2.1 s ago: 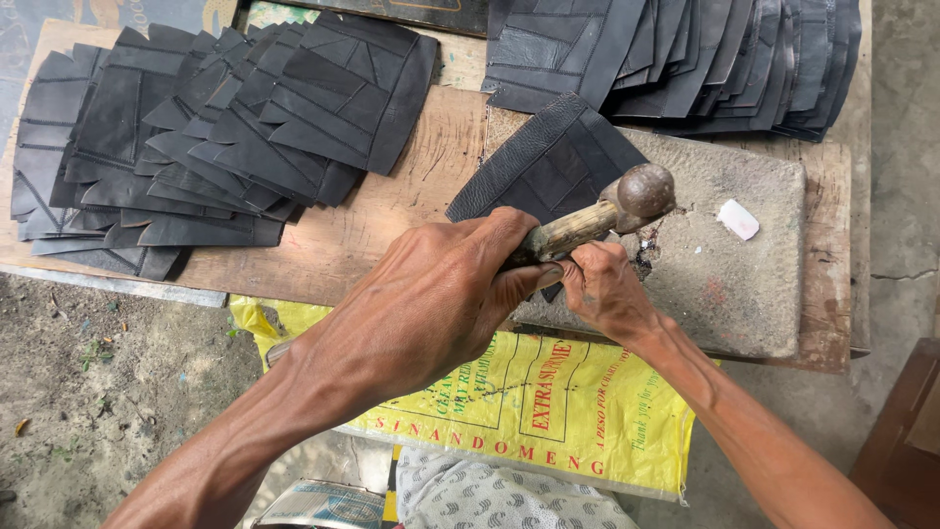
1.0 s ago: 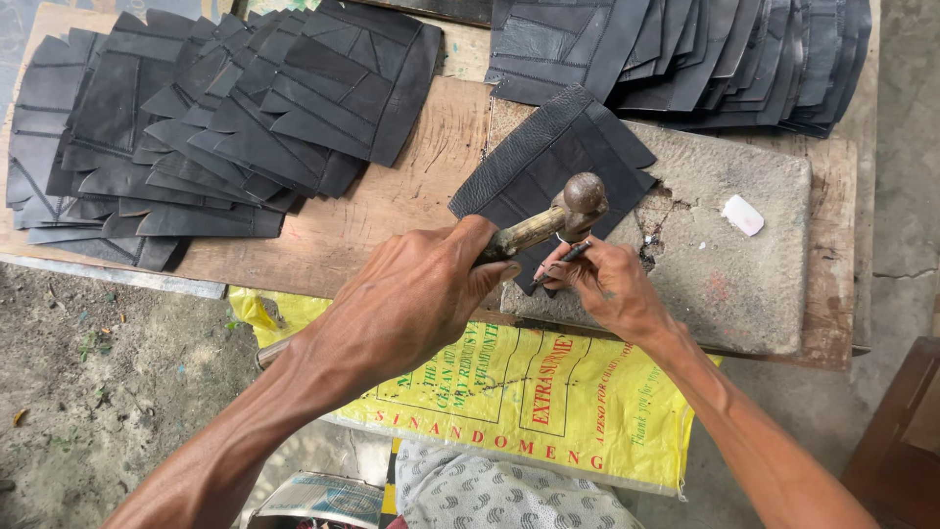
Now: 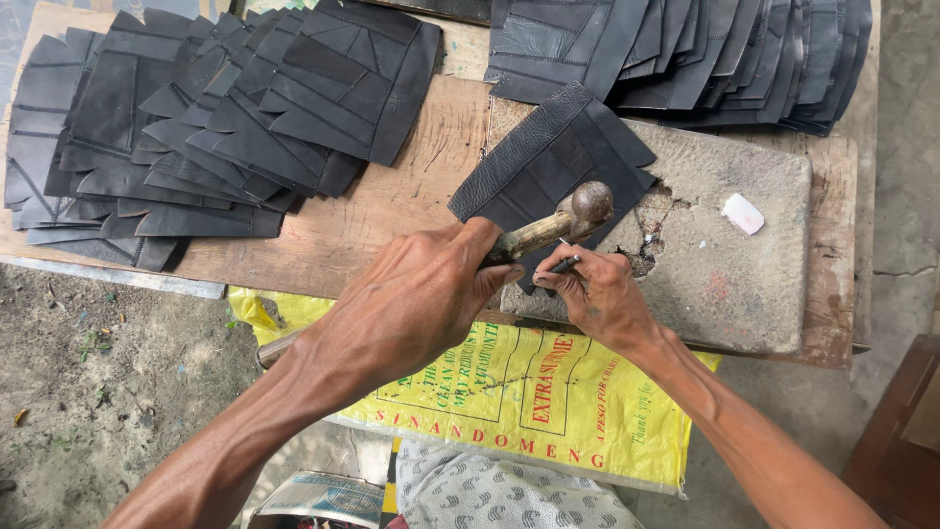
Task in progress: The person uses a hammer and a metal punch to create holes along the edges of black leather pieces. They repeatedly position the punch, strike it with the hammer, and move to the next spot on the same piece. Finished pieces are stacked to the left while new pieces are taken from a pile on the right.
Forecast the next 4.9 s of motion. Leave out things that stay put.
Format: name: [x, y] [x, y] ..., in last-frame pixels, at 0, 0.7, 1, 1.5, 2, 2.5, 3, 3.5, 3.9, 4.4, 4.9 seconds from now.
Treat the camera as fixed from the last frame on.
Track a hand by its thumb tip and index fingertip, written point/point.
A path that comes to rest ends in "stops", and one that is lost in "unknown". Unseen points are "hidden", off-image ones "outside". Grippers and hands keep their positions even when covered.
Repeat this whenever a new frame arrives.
ball-peen hammer with wooden handle: [458, 269] [452, 291] [452, 282] [452, 278] [453, 262] [452, 263] [486, 254] [520, 258] [466, 289] [456, 277] [515, 260]
thin metal punch: [560, 269] [559, 272] [563, 266] [562, 263] [562, 252] [563, 255] [558, 260] [561, 261] [564, 262] [567, 264] [588, 266]
left hand: [510, 277]/[471, 270] [511, 290]/[474, 291] [508, 288]/[475, 283] [509, 285]/[473, 280] [504, 271]/[464, 268] [507, 275]/[466, 271] [535, 276]/[489, 266] [564, 294]/[526, 264] [516, 294]/[480, 293] [509, 285]/[474, 277] [573, 263]/[535, 262]
right hand: [545, 277]/[543, 274] [545, 274]/[548, 268] [565, 257]/[549, 265] [547, 268]/[543, 267] [546, 263]/[549, 263] [548, 266]/[547, 265] [545, 265]/[548, 258] [560, 279]/[555, 272] [552, 269]/[550, 262] [559, 259]/[558, 258] [558, 267]/[553, 268]

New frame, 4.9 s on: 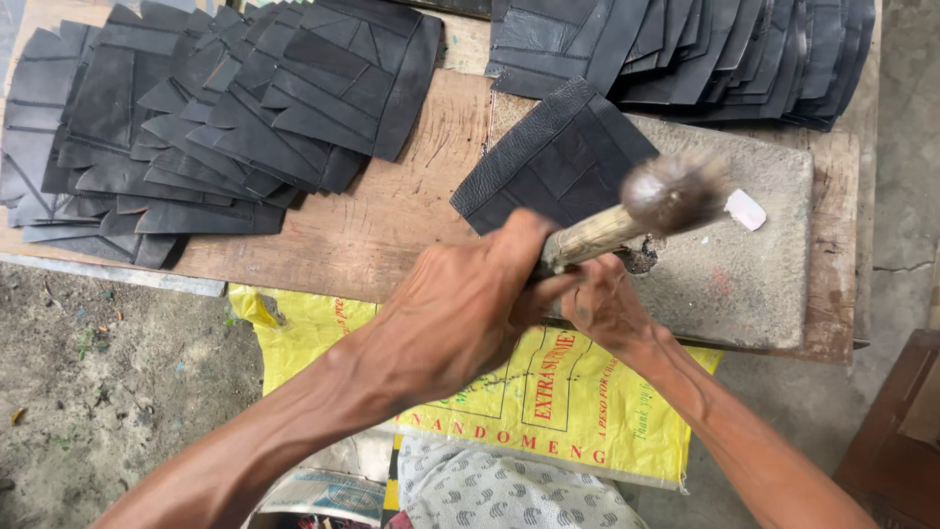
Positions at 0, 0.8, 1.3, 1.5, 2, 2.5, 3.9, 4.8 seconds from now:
ball-peen hammer with wooden handle: [517, 264] [362, 273] [362, 273] [362, 273] [362, 273] [362, 273] [481, 268] [424, 262]
thin metal punch: [586, 266] [627, 270] [701, 250] [683, 256] [601, 252] [585, 248] [572, 260] [567, 249]
black patchwork leather piece with textured band: [554, 170] [554, 170] [490, 202] [508, 180] [522, 165] stops
left hand: [573, 266]/[535, 265] [463, 285]/[457, 263] [399, 189]/[425, 163] [431, 149]/[460, 133] [451, 126]/[484, 110] [399, 183]/[400, 168] [540, 259]/[512, 261] [488, 259]/[456, 262]
right hand: [557, 267]/[552, 268] [638, 263]/[617, 280] [714, 251]/[706, 247] [688, 253]/[683, 249] [598, 251]/[589, 249] [577, 245]/[570, 250] [563, 251]/[564, 255] [557, 252]/[554, 258]

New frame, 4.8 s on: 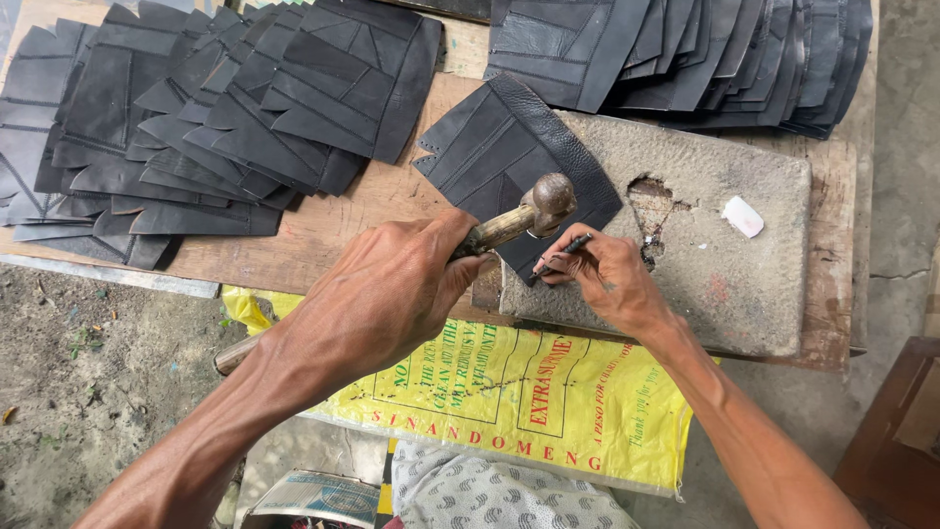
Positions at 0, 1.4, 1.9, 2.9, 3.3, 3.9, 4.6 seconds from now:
ball-peen hammer with wooden handle: [419, 264] [459, 271] [470, 294] [437, 267] [437, 263] [457, 273] [459, 263]
left hand: [483, 263]/[451, 265] [524, 280]/[485, 268] [544, 281]/[505, 282] [500, 278]/[465, 273] [506, 266]/[466, 263] [515, 273]/[476, 274] [516, 266]/[481, 271]

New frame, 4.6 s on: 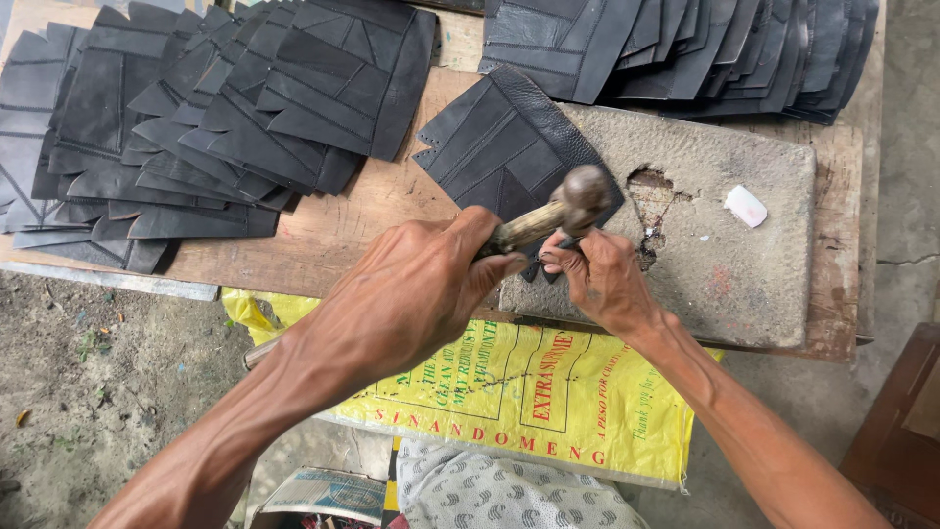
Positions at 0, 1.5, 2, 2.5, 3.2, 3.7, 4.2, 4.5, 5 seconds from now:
ball-peen hammer with wooden handle: [452, 262] [446, 235] [453, 227] [391, 221] [434, 261] [475, 263] [454, 281] [436, 278] [434, 272]
left hand: [513, 263]/[477, 268] [484, 231]/[463, 232] [491, 226]/[463, 204] [436, 209]/[411, 214] [502, 251]/[466, 244] [561, 261]/[520, 244] [533, 273]/[487, 268] [507, 275]/[462, 273] [501, 277]/[456, 275]
right hand: [550, 248]/[550, 251] [564, 238]/[563, 241] [562, 237]/[562, 241] [556, 241]/[558, 247] [543, 248]/[550, 249] [549, 243]/[553, 243] [552, 246]/[554, 244] [569, 253]/[567, 255] [565, 261]/[556, 262]

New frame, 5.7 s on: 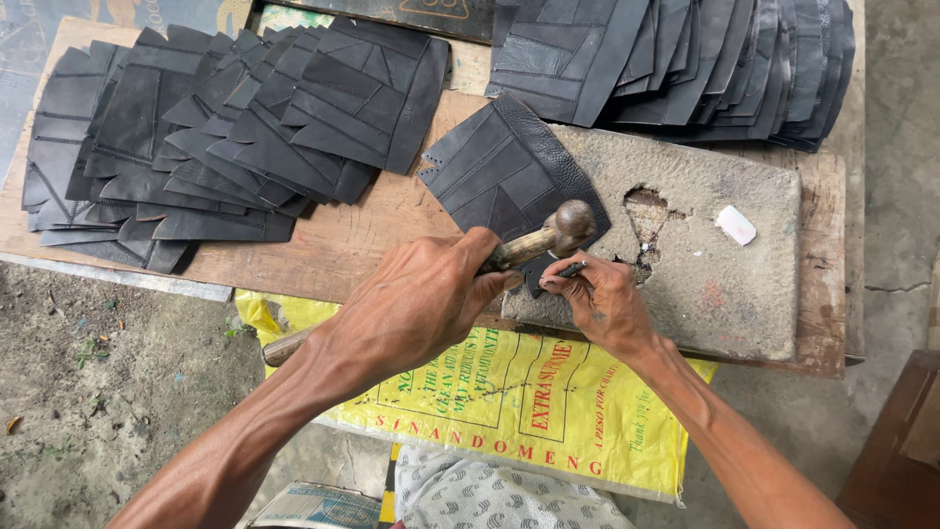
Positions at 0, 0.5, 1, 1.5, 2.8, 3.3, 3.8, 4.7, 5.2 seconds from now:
ball-peen hammer with wooden handle: [448, 278] [466, 286] [450, 277] [450, 276] [457, 276] [534, 237] [390, 289] [361, 304] [361, 304]
thin metal punch: [562, 275] [564, 279] [571, 267] [570, 268] [565, 270] [573, 263] [582, 257] [623, 215] [646, 141]
black patchwork leather piece with textured band: [513, 185] [513, 185] [513, 185] [513, 185] [513, 185] [513, 185] [513, 185] [516, 195] [569, 58]
left hand: [513, 280]/[473, 273] [525, 287]/[486, 288] [509, 282]/[469, 280] [507, 283]/[468, 281] [513, 282]/[476, 273] [579, 268]/[558, 240] [417, 289]/[409, 277] [485, 271]/[482, 242] [456, 220]/[459, 193]
right hand: [552, 283]/[547, 281] [550, 283]/[555, 276] [563, 268]/[552, 265] [562, 271]/[551, 264] [556, 266]/[551, 268] [542, 276]/[551, 279] [582, 244]/[569, 262] [627, 201]/[614, 206] [661, 123]/[647, 140]

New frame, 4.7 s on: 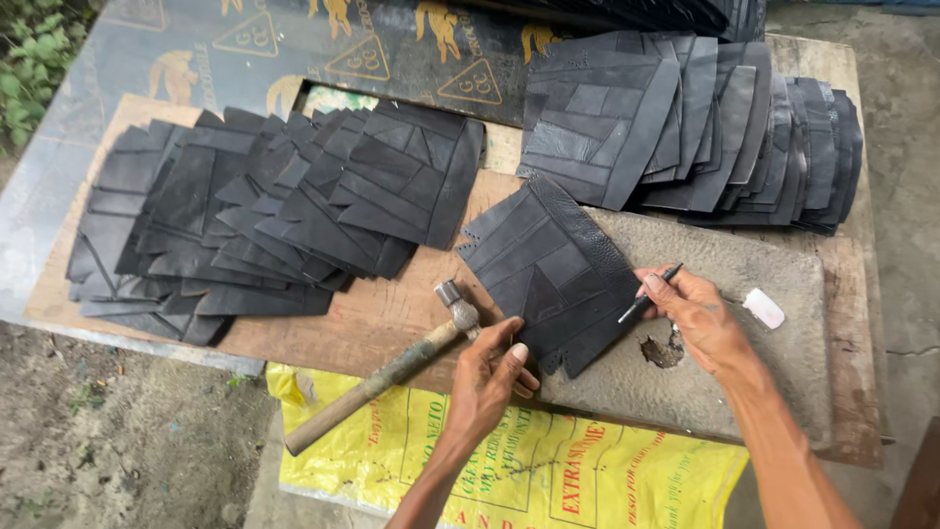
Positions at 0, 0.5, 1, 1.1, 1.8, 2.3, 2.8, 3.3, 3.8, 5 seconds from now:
ball-peen hammer with wooden handle: [394, 373] [394, 373] [394, 373] [394, 373] [394, 373] [394, 373] [394, 373] [394, 373] [394, 373] [423, 385]
thin metal punch: [649, 294] [672, 232] [616, 289] [616, 290] [696, 354] [741, 317] [693, 331] [640, 349] [604, 352] [590, 360]
black patchwork leather piece with textured band: [549, 275] [601, 160] [583, 130] stops
black patchwork leather piece: [413, 173] [413, 173] [429, 175] [421, 181] [623, 308] [649, 328] [581, 282] [588, 285] stops
left hand: [522, 347]/[517, 317] [498, 300]/[499, 273] [415, 189]/[391, 161] [407, 193]/[384, 171] [528, 337]/[523, 318] [549, 349]/[545, 312] [543, 343]/[530, 329] [541, 349]/[525, 319] [504, 340]/[493, 313] [483, 362]/[465, 371]
right hand: [653, 281]/[640, 284] [686, 218]/[673, 231] [612, 284]/[607, 286] [616, 284]/[606, 286] [711, 340]/[699, 348] [761, 298]/[747, 306] [697, 330]/[684, 324] [639, 346]/[628, 341] [595, 350]/[591, 358] [579, 361]/[580, 363]

